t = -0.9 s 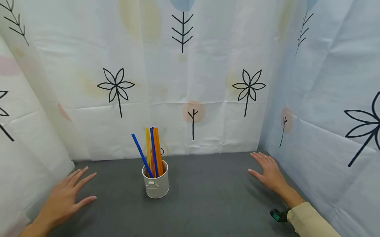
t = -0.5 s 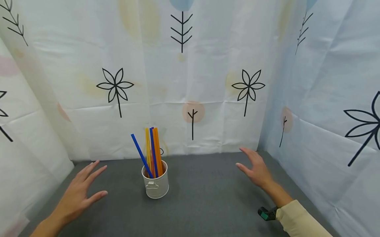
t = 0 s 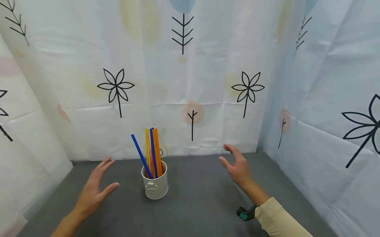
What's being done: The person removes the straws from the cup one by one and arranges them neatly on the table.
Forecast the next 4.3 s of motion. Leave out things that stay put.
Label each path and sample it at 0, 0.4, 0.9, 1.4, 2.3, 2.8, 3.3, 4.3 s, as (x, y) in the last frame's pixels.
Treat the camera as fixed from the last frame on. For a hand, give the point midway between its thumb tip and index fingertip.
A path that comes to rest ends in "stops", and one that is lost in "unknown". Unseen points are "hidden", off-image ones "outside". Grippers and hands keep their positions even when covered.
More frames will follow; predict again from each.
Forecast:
orange straw: (158, 153) (158, 153) (158, 153) (158, 153) (158, 153) (157, 153) (160, 152) (171, 135)
left hand: (114, 173) (122, 170) (133, 168) (141, 169) (148, 172) stops
right hand: (222, 152) (203, 153) (185, 150) (171, 148) (156, 150) (156, 155) (159, 154) (170, 129)

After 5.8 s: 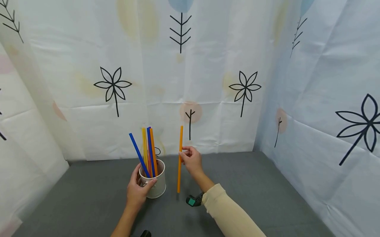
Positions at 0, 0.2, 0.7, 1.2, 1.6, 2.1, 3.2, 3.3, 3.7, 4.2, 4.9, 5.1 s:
orange straw: (180, 159) (180, 164) (180, 174) (178, 179) (178, 181) (178, 182) stops
right hand: (179, 151) (178, 156) (178, 164) (177, 170) (176, 172) (175, 173) (175, 179) (174, 178) (174, 178) (175, 172) (163, 152) (160, 151)

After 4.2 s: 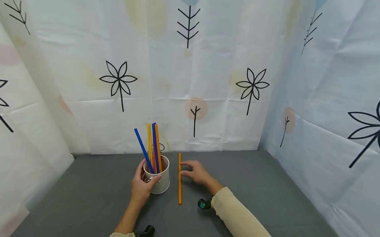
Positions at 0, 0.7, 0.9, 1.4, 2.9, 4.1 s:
right hand: (179, 169) (168, 149) (165, 147) (162, 148) (157, 152) (163, 148)

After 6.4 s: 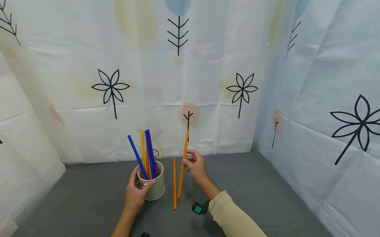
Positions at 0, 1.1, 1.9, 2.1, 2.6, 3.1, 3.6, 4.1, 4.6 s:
orange straw: (183, 165) (186, 184) (185, 185) (185, 185) (180, 182) stops
right hand: (183, 157) (183, 175) (184, 183) (184, 185) (180, 183) (178, 183) (179, 182) (178, 169) (168, 159)

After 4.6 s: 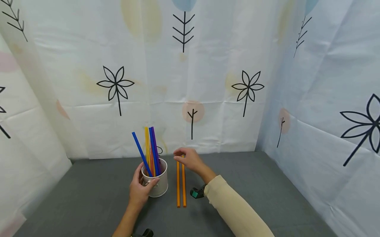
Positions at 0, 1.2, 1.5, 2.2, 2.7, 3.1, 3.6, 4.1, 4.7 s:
purple straw: (156, 150) (156, 150) (156, 151) (165, 144) (173, 139) (183, 139) (189, 155) (194, 170) (194, 180)
right hand: (172, 157) (154, 154) (155, 154) (162, 144) (173, 133) (183, 130) (189, 146) (192, 160) (191, 171)

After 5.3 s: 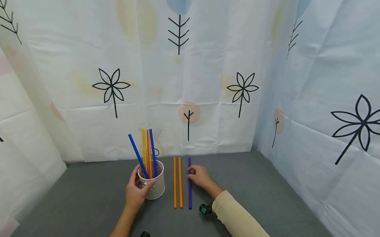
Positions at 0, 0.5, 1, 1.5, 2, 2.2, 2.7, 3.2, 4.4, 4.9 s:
purple straw: (190, 183) (188, 183) (186, 181) (185, 180) (186, 181) (186, 181) (184, 175) stops
right hand: (187, 174) (186, 179) (184, 178) (182, 177) (183, 177) (183, 177) (181, 168) (171, 158) (152, 156) (152, 156)

